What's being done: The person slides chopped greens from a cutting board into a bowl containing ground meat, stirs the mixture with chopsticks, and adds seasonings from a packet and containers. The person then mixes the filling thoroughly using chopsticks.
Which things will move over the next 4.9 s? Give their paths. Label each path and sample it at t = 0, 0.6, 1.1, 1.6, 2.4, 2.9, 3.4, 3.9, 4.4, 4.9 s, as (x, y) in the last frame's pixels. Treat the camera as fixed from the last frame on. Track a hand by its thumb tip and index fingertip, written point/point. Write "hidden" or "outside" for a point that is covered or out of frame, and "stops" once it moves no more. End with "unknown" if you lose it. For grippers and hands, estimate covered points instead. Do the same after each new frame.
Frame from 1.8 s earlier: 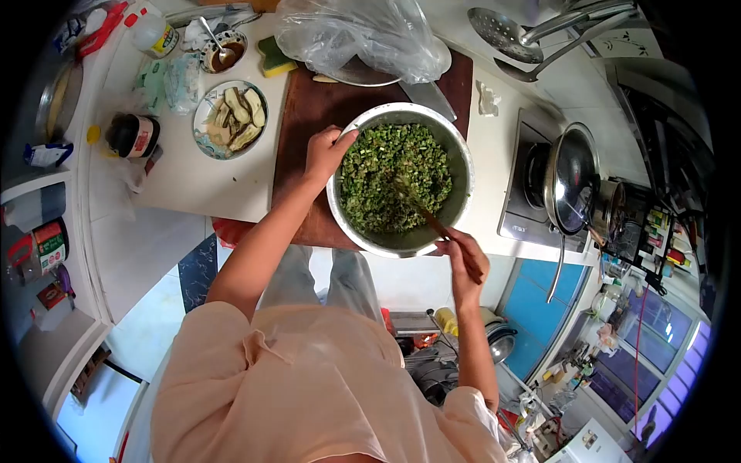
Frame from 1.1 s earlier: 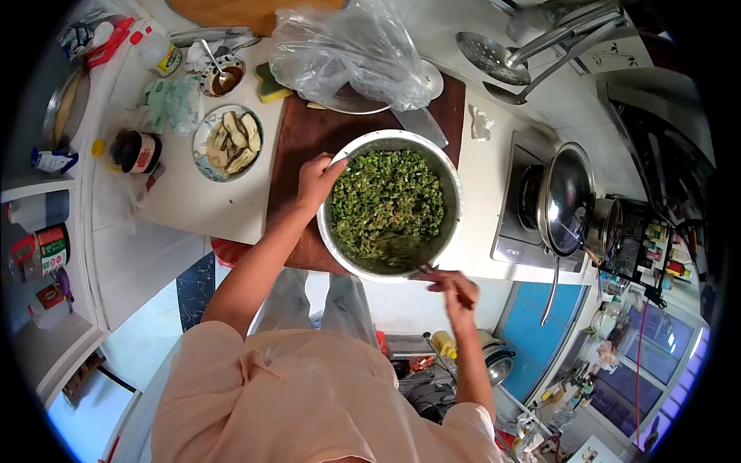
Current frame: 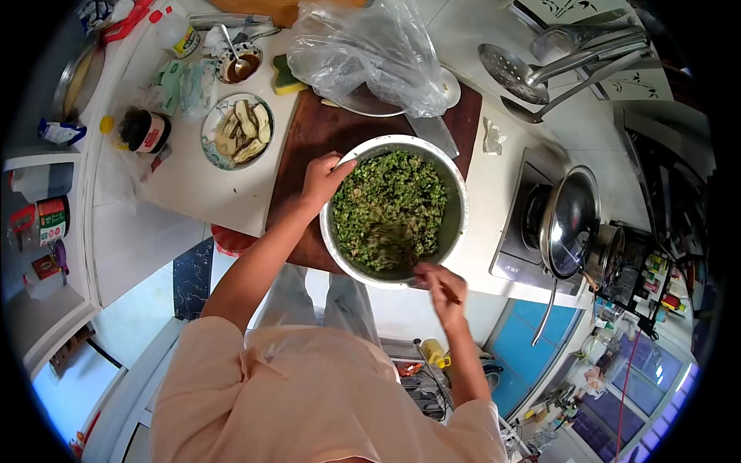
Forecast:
pair of brown wooden chopsticks: (421, 270) (403, 230) (403, 226) (415, 212) (413, 264) (416, 269) (414, 261) (423, 260) (416, 280) (416, 280)
left hand: (354, 163)/(346, 170) (353, 163)/(345, 169) (354, 164)/(346, 173) (351, 165)/(347, 170) (353, 162)/(347, 169) (353, 163)/(347, 170) (351, 164)/(345, 169) (346, 157)/(335, 158) (155, 98)/(149, 92) (65, 114)/(43, 120)
right hand: (427, 271)/(421, 269) (423, 235)/(416, 229) (418, 230)/(409, 226) (427, 219)/(420, 215) (426, 272)/(419, 269) (428, 271)/(420, 269) (427, 268)/(421, 268) (418, 291)/(422, 274) (427, 282)/(431, 272) (182, 224)/(188, 225)

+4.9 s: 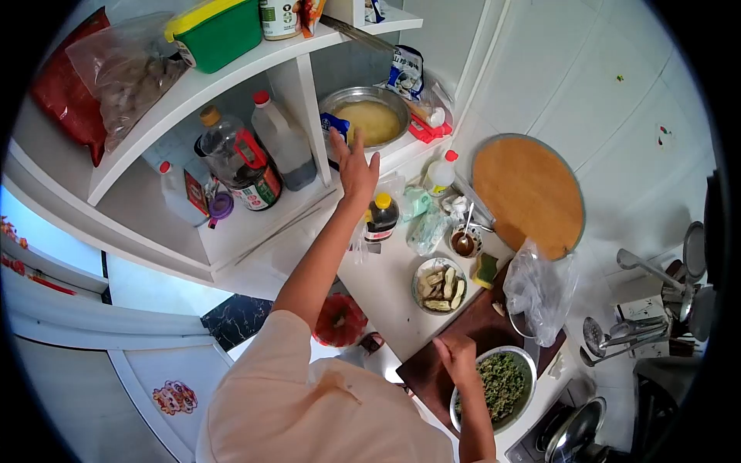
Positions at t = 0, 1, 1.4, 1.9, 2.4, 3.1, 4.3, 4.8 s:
blue and white seasoning packet: (335, 127) (518, 364) (509, 423) (498, 430) (495, 444) (518, 442) (516, 452) (505, 450)
left hand: (376, 156)/(356, 128) (507, 423)/(537, 373) (508, 412)/(517, 397) (501, 426)/(508, 417) (492, 363)/(497, 355) (489, 345)/(491, 341) (437, 354)/(439, 352) (439, 352)/(437, 352)
right hand: (437, 340)/(442, 344) (501, 384)/(514, 377) (497, 432)/(504, 431) (493, 432)/(502, 432) (491, 459)/(497, 460) (516, 455)/(521, 454) outside outside

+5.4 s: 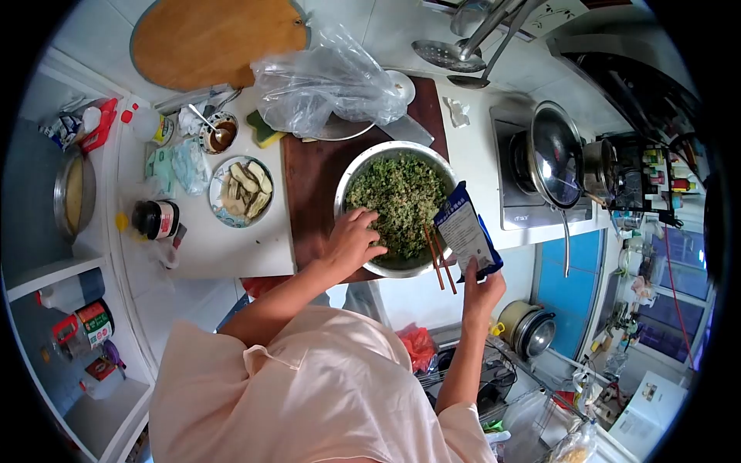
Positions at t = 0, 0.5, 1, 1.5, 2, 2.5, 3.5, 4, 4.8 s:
pair of brown wooden chopsticks: (439, 257) (439, 257) (439, 257) (439, 257) (439, 257) (439, 257) (453, 218) (461, 215) (441, 199)
blue and white seasoning packet: (468, 233) (464, 245) (405, 216) (117, 214) (81, 250) stops
left hand: (378, 247)/(379, 230) (372, 247)/(370, 231) (368, 246)/(363, 195) (89, 230)/(87, 219) (60, 252)/(60, 250) (254, 250)/(258, 223) (354, 173)/(340, 183) stops
right hand: (475, 260)/(480, 255) (468, 271)/(472, 265) (391, 237)/(395, 217) (277, 222)/(272, 218) (298, 233)/(293, 230) (452, 287)/(464, 278) (459, 230)/(454, 222) (472, 213)/(462, 214) (451, 197)/(443, 196)

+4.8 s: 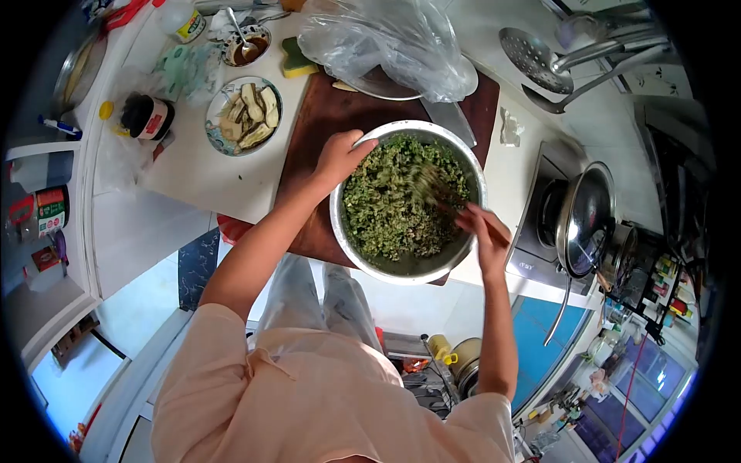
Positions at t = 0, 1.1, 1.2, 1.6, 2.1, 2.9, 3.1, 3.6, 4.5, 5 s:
pair of brown wooden chopsticks: (463, 212) (490, 184) (486, 247) (479, 198) (471, 220) (428, 189) (472, 220) (450, 124) (458, 263) (446, 252)
right hand: (477, 215)/(468, 209) (510, 186)/(501, 182) (505, 244)/(496, 240) (491, 196)/(482, 189) (485, 222)/(478, 215) (443, 189)/(434, 184) (481, 221)/(474, 215) (466, 107)/(460, 110) (472, 263)/(466, 258) (455, 260)/(447, 254)

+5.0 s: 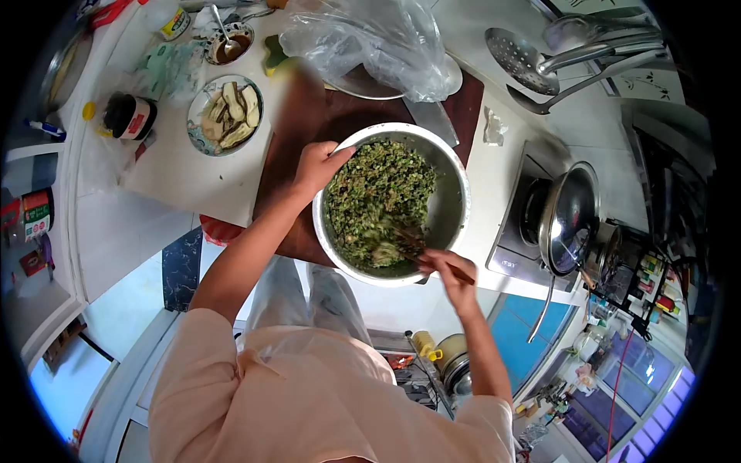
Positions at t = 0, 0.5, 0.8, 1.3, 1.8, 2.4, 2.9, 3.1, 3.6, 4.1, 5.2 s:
pair of brown wooden chopsticks: (426, 252) (414, 252) (453, 253) (445, 258) (436, 267) (388, 238) (393, 226) (460, 219) (476, 217) (450, 222) (377, 126)
left hand: (352, 153)/(345, 160) (352, 151)/(344, 158) (351, 151)/(337, 162) (351, 150)/(332, 165) (350, 150)/(338, 162) (350, 144)/(329, 162) (351, 144)/(332, 160) (349, 145)/(331, 163) (350, 145)/(333, 162) (352, 146)/(332, 163) (349, 142)/(339, 157)
right hand: (436, 260)/(427, 254) (428, 259)/(418, 255) (464, 257)/(458, 254) (456, 263)/(449, 261) (449, 271)/(441, 267) (409, 250)/(398, 247) (412, 233)/(403, 226) (470, 224)/(463, 218) (490, 226)/(482, 223) (464, 225)/(456, 219) (372, 114)/(370, 116)

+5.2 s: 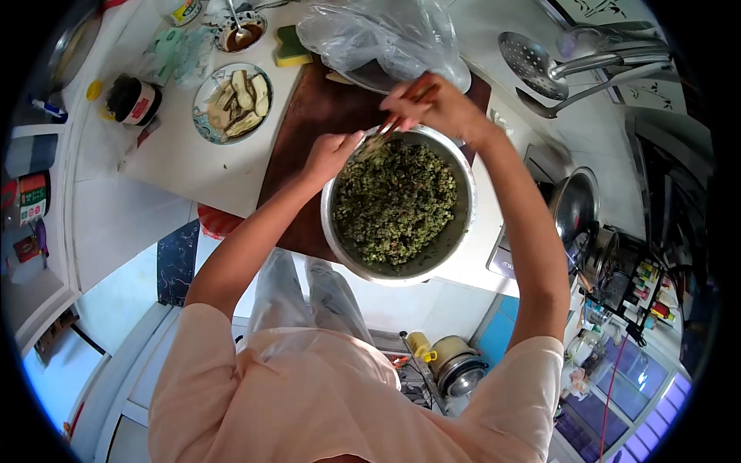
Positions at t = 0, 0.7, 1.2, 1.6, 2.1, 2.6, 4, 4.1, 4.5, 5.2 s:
metal mixing bowl of greens and meat: (398, 204) (395, 203) (395, 201) (396, 200) (398, 201) (397, 201) (351, 149) (351, 149) (351, 149) hidden
pair of brown wooden chopsticks: (394, 119) (423, 217) (443, 207) (414, 223) (424, 209) (412, 217) hidden hidden hidden hidden
left hand: (361, 135)/(349, 150) (358, 142)/(347, 156) (357, 145)/(347, 154) (358, 143)/(347, 156) (363, 143)/(341, 159) (363, 143)/(346, 157) (575, 374)/(566, 385) (591, 363)/(583, 374) (625, 325)/(636, 310) (627, 309)/(638, 296)
right hand: (390, 106)/(387, 109) (440, 223)/(433, 216) (461, 208)/(451, 205) (435, 224)/(422, 221) (440, 207)/(430, 202) (432, 222)/(423, 213) (559, 387)/(568, 381) (551, 380)/(559, 376) (555, 370)/(557, 368) (549, 365)/(548, 362)

